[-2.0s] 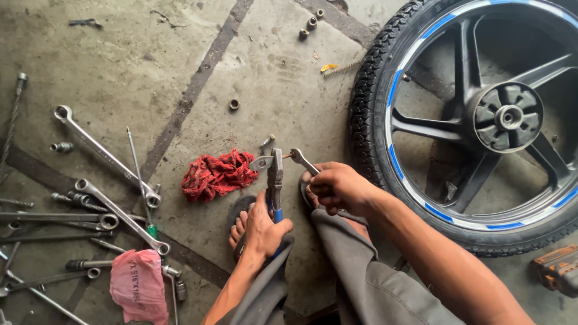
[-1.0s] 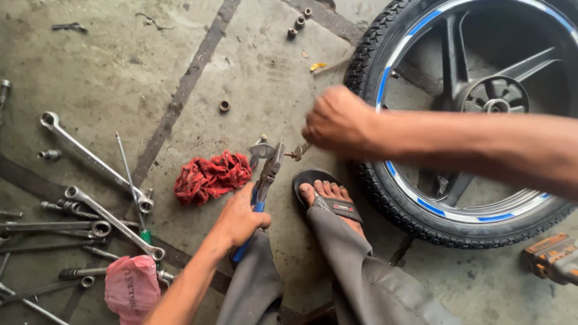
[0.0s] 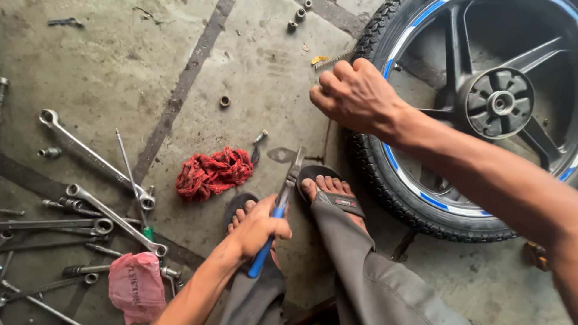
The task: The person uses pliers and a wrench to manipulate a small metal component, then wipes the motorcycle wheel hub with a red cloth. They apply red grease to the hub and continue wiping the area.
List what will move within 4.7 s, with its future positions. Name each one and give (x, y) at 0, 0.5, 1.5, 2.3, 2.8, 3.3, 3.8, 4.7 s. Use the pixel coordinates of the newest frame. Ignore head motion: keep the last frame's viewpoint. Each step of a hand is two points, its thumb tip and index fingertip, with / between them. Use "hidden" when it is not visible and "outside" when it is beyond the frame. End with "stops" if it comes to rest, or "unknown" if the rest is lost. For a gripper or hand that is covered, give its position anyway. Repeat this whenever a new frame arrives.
blue-handled pliers: (281, 202) (275, 178) (265, 186) (255, 183) (271, 188) (264, 185) (151, 117) (151, 117)
small open-end wrench: (328, 137) (304, 146) (312, 141) (304, 118) (280, 106) stops
small metal chain adjuster with threaded stud: (289, 156) (268, 136) (266, 141) (257, 140) (270, 147) (302, 132) (154, 80) (154, 80)
red cloth: (213, 172) (213, 172) (213, 172) (213, 172) (213, 172) (213, 172) (214, 169) (301, 283)
left hand: (286, 232)/(283, 218) (292, 194)/(285, 186) (280, 207)/(272, 198) (271, 201)/(262, 188) (286, 209)/(285, 194) (274, 197)/(276, 182) (222, 172)/(205, 152) (317, 307)/(276, 320)
right hand: (329, 103)/(322, 96) (305, 183)/(318, 171) (339, 154)/(340, 143) (304, 152)/(309, 131) (295, 145)/(297, 144) (304, 130)/(309, 131) (301, 152)/(300, 146) (292, 207)/(269, 203)

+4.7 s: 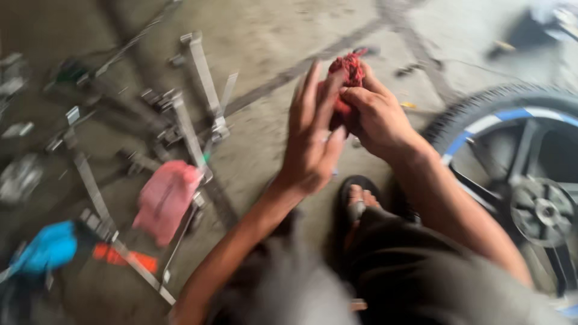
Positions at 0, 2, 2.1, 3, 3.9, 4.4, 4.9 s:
red cloth: (346, 86) hidden hidden (387, 147) (400, 148) (404, 209) hidden
flat metal blade: hidden (55, 75) (55, 73) (386, 134) (389, 137) (400, 192) (374, 197)
left hand: (337, 126)/(334, 77) (95, 64)/(91, 65) (94, 62)/(89, 64) (265, 155)/(265, 152) (222, 142)/(219, 135) (249, 158)/(249, 148) (351, 161)/(359, 153)

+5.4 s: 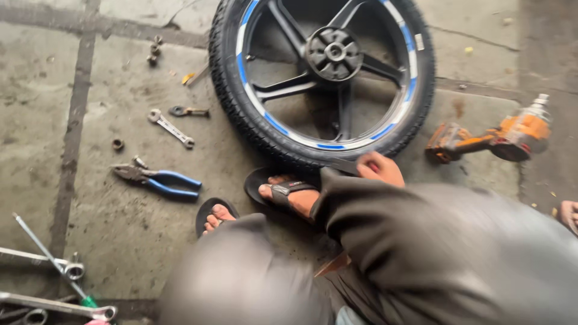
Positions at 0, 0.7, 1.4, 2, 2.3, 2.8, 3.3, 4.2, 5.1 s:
red cloth: hidden hidden hidden hidden hidden hidden (408, 196) (436, 146) (300, 82)
flat metal blade: (343, 166) (341, 181) (337, 200) (338, 213) (362, 251) (369, 256) (415, 168) (456, 151) (339, 65)
motorcycle wheel with blue and white rim stripes: (334, 53) (334, 53) (334, 53) (332, 52) (325, 56) (296, 97) stops
left hand: (198, 261)/(190, 254) (217, 269)/(208, 267) (260, 151)/(249, 131) (310, 169)/(299, 131) (298, 136)/(288, 135) (267, 176)/(255, 173) (208, 241)/(204, 223) (303, 177)/(302, 142) (272, 75)/(273, 77)
right hand: (359, 165)/(358, 163) (383, 213)/(383, 213) (359, 222)/(347, 220) (369, 222)/(354, 223) (401, 259)/(380, 260) (405, 251)/(385, 246) (415, 180)/(412, 170) (430, 153)/(445, 137) (331, 82)/(335, 78)

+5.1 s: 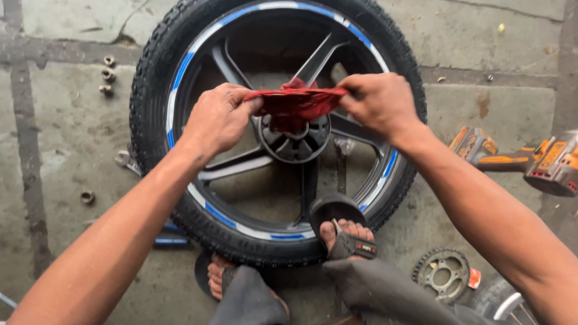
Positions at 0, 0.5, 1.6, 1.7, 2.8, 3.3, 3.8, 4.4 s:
red cloth: (294, 104) (276, 97) (286, 110) (287, 110) (261, 115) (294, 116) (253, 148) (225, 137)
flat metal blade: (341, 77) (386, 46) (370, 100) (373, 103) (364, 117) (350, 126) (351, 128) (308, 136)
left hand: (258, 101)/(260, 99) (211, 91)/(195, 87) (289, 148)/(304, 132) (286, 150)/(303, 132) (258, 104)/(244, 96) (277, 136)/(293, 124) (305, 134)/(302, 138) (208, 97)/(205, 109)
right hand: (332, 100)/(336, 93) (367, 78)/(370, 64) (370, 108)/(361, 95) (371, 113)/(362, 101) (359, 112)/(353, 114) (362, 134)/(347, 125) (367, 137)/(357, 129) (313, 140)/(316, 135)

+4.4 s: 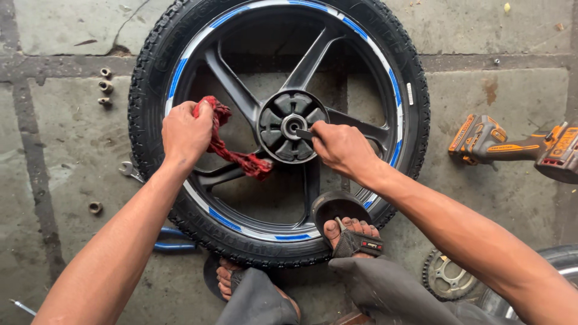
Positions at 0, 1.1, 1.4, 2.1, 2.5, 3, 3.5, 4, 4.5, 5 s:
red cloth: (226, 140) (242, 142) (246, 146) (245, 109) (261, 98) (285, 103) (296, 121) (386, 53) (299, 102) (304, 100)
flat metal blade: (307, 135) (312, 140) (317, 134) (307, 137) (340, 132) (347, 148) (349, 158) stops
left hand: (205, 101)/(204, 113) (226, 112)/(228, 128) (230, 118)/(230, 129) (247, 108)/(245, 103) (270, 122)/(258, 103) (293, 130)/(283, 117) (291, 111)/(289, 105) (314, 75)/(316, 64) (261, 137)/(249, 104) (267, 140)/(250, 108)
right hand: (313, 138)/(316, 132) (318, 139)/(320, 146) (324, 138)/(321, 140) (314, 142)/(314, 135) (344, 136)/(344, 129) (347, 153)/(350, 144) (314, 114)/(310, 104) (437, 87)/(435, 59) (319, 140)/(293, 121) (306, 146)/(287, 124)

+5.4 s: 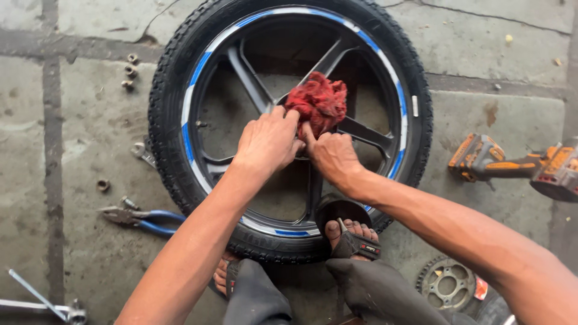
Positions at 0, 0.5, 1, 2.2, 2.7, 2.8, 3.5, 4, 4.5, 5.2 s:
red cloth: (317, 103) (320, 107) (328, 102) (324, 102) (325, 147) (319, 138) (305, 126) (307, 126) (289, 117) (293, 118)
left hand: (300, 146)/(290, 123) (288, 139)/(274, 119) (276, 136)/(259, 117) (275, 133)/(260, 112) (263, 143)/(242, 118) (265, 142)/(244, 115) (255, 154)/(235, 127) (268, 233)/(257, 213) (265, 228)/(253, 210) (267, 219)/(256, 202)
right hand: (318, 143)/(309, 121) (327, 157)/(307, 124) (302, 135)/(306, 139) (324, 132)/(309, 121) (301, 129)/(310, 130) (303, 122)/(316, 130) (308, 136)/(312, 131) (295, 111)/(300, 116) (302, 105)/(313, 94) (318, 135)/(304, 111)

